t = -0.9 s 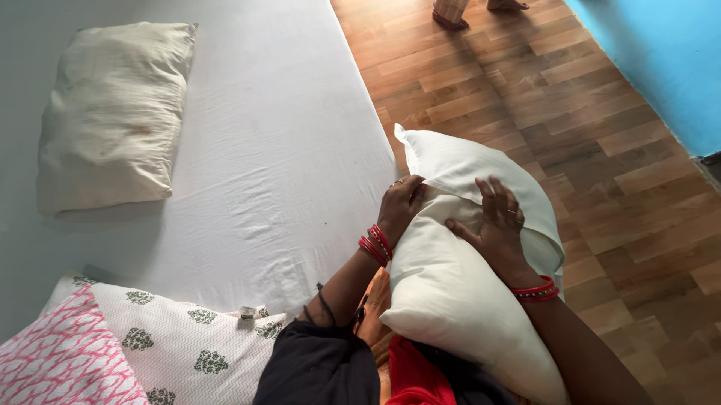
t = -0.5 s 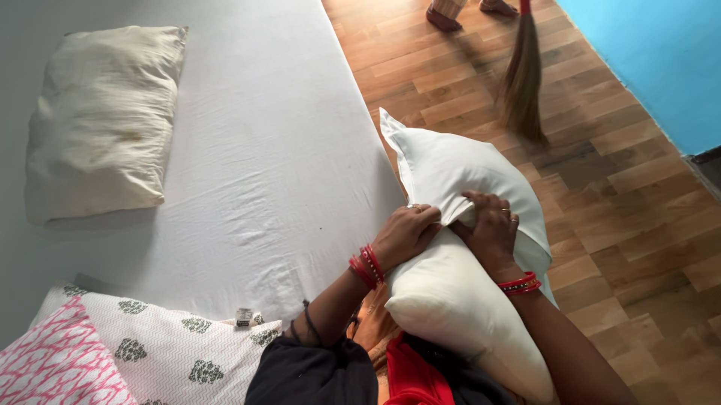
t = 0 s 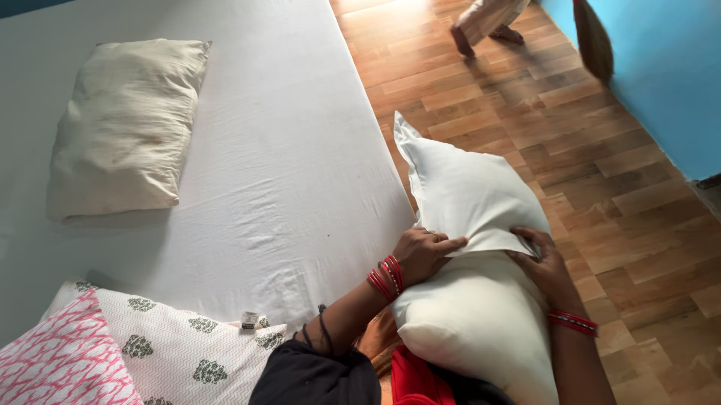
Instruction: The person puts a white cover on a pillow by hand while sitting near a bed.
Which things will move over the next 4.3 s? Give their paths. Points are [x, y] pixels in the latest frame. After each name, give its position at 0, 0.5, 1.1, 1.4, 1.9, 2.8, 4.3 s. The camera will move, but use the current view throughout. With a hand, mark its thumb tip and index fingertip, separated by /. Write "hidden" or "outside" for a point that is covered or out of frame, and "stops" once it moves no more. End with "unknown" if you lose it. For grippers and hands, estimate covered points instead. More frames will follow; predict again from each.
white pillow cover: [473, 197] [485, 199] [487, 198] [505, 193] [496, 196] [442, 197] [437, 197]
plump cream pillow: [479, 298] [480, 298] [485, 300] [484, 295] [482, 310] [463, 296] [457, 299]
left hand: [455, 254]/[465, 241] [449, 251]/[460, 237] [460, 241]/[469, 231] [499, 237]/[506, 211] [479, 267]/[477, 256] [439, 267]/[435, 259] [405, 268]/[390, 253]
right hand: [509, 253]/[515, 230] [581, 244]/[570, 249] [542, 252]/[548, 255] [551, 252]/[554, 262] [521, 256]/[529, 259] [516, 247]/[520, 241] [464, 256]/[452, 243]

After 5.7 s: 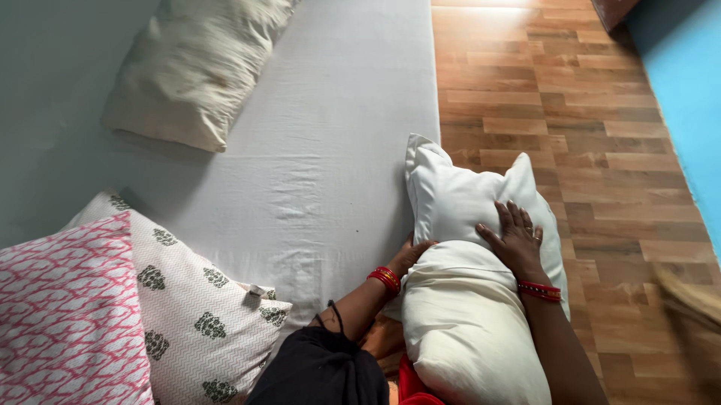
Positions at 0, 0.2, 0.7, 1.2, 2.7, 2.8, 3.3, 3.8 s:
white pillow cover: [479, 214] [476, 214] [465, 228] [471, 226] [487, 227] [484, 227] [487, 232] [485, 234]
plump cream pillow: [467, 309] [469, 315] [466, 326] [473, 327] [480, 326] stops
left hand: [434, 240]/[425, 228] [435, 251]/[419, 230] [422, 235]/[401, 202] [468, 245]/[468, 218] [454, 213]/[424, 185] [465, 217]/[434, 185] [435, 214]/[426, 219] [427, 228]/[423, 231]
right hand: [479, 229]/[499, 204] [480, 235]/[501, 203] [467, 243]/[485, 210] [503, 221]/[497, 212] [563, 227]/[571, 226] [552, 224]/[554, 221] [564, 237]/[558, 248] [564, 248]/[557, 254]

